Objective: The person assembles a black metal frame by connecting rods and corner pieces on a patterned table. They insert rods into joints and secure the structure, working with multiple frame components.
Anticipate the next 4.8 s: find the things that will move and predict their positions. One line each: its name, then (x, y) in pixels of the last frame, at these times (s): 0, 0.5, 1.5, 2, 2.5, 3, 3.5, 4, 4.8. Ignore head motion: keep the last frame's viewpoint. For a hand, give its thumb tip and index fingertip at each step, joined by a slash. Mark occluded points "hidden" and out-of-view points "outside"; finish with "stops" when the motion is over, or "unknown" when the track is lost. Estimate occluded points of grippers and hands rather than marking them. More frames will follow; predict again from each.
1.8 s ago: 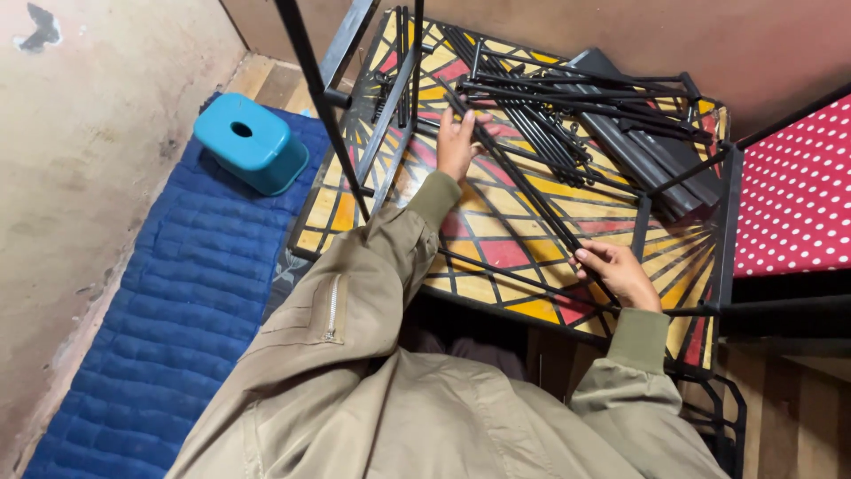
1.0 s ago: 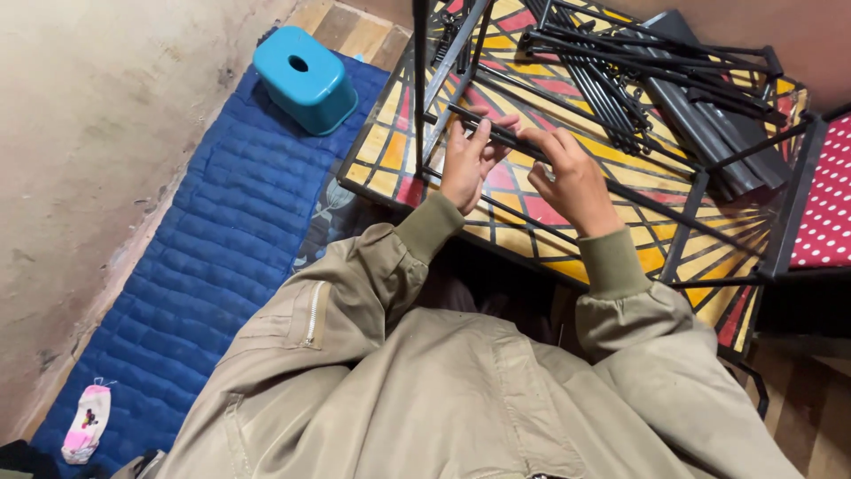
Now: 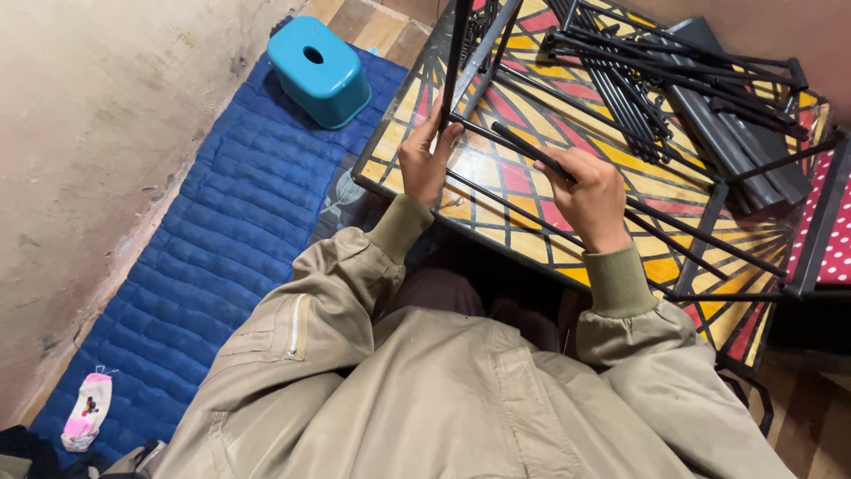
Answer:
black metal rod: (618, 196) (620, 206) (690, 203) (690, 203) (690, 203) (690, 203) (661, 201) (667, 205) (643, 199)
black metal rod: (609, 201) (599, 205) (814, 329) (600, 208) (564, 204) (581, 181) stops
left hand: (460, 126)/(441, 92) (465, 128)/(446, 92) (657, 268)/(687, 251) (565, 190)/(591, 186) (552, 202)/(557, 202) (637, 279)/(663, 274) (744, 301)/(757, 294) (757, 299)/(769, 290) (751, 304)/(753, 284)
right hand: (536, 164)/(544, 151) (536, 164)/(541, 156) (751, 276)/(751, 275) (709, 280)/(695, 280) (654, 281)/(643, 280) (727, 323)/(772, 326) (784, 301)/(783, 288) (776, 304)/(776, 294) (781, 302)/(788, 285)

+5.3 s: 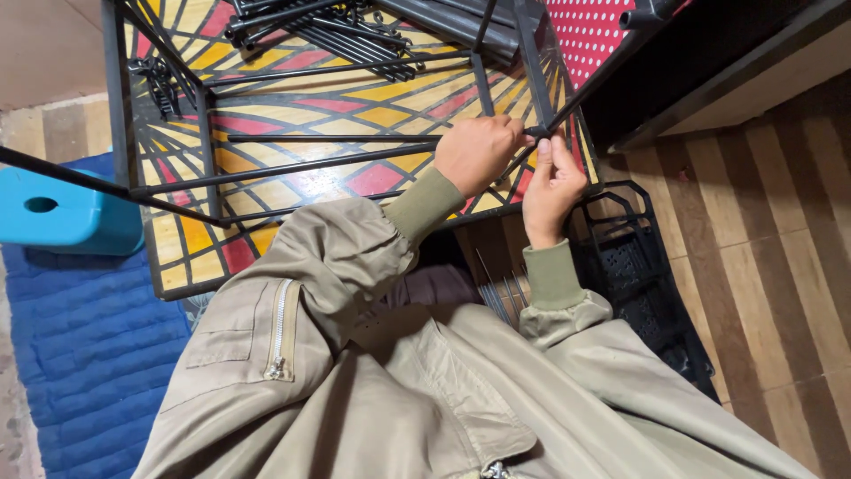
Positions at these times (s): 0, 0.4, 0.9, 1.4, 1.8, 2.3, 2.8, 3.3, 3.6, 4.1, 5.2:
black metal rod: (339, 161) (314, 177) stops
black metal rod: (356, 138) (356, 138) (356, 138) (356, 138) (356, 138) (357, 162) (308, 210) (318, 78) (327, 96) (329, 45) (312, 74)
left hand: (530, 143)/(508, 141) (513, 141)/(495, 104) (167, 204)/(100, 201) (170, 203)/(132, 197) (252, 224)/(232, 226) (270, 230)/(254, 213) (145, 232)/(165, 228) (112, 128)/(124, 112) (192, 100)/(204, 98) (195, 95)/(139, 80) (186, 107)/(168, 101)
right hand: (544, 142)/(547, 126) (545, 133)/(546, 118) (538, 132)/(544, 115) (539, 133)/(547, 126) (426, 173)/(423, 163) (403, 160)/(387, 153) (366, 197)/(343, 188) (310, 91)/(284, 70) (276, 115)/(264, 91) (254, 68)/(245, 64) (249, 89)/(240, 86)

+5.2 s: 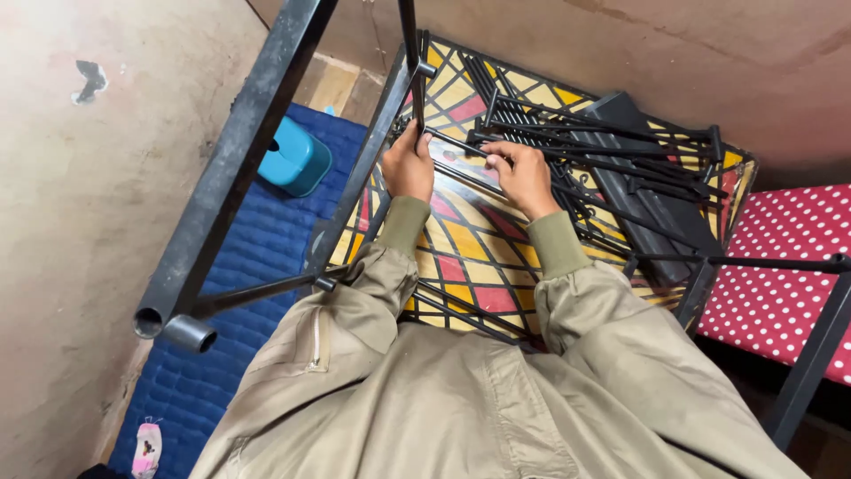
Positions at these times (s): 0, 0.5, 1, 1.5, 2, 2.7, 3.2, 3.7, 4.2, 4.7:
black metal rod: (565, 189) (576, 198) (593, 201) (559, 195) (549, 195) (552, 193) (557, 191) (554, 191) (554, 192) (560, 194)
left hand: (427, 134)/(416, 120) (496, 174)/(467, 141) (691, 239)/(705, 217) (694, 256)/(695, 248) (692, 250)/(679, 248) (693, 255)/(696, 246) (699, 251)/(713, 242) (692, 253)/(706, 240) (699, 256)/(700, 244) (697, 259)/(721, 235)
right hand: (492, 155)/(485, 146) (531, 179)/(538, 161) (722, 283)/(756, 281) (702, 260)/(719, 250) stops

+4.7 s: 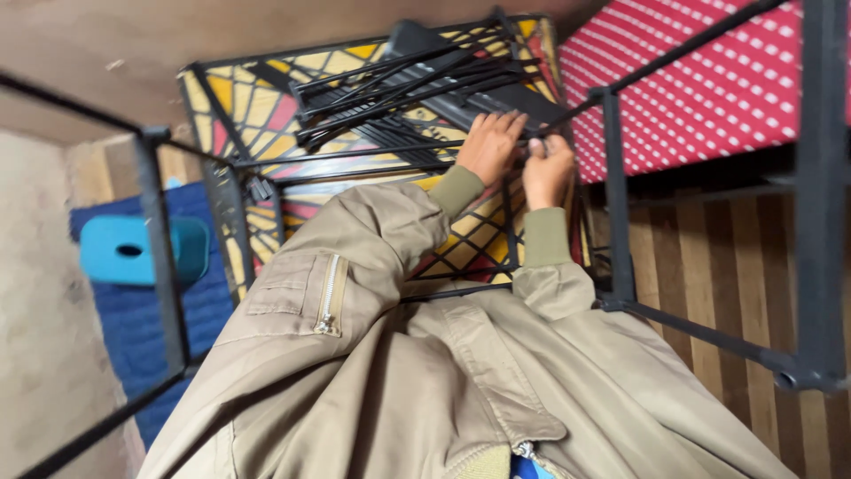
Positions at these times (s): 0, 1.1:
left hand: (519, 149)/(523, 116) (229, 178)/(218, 161)

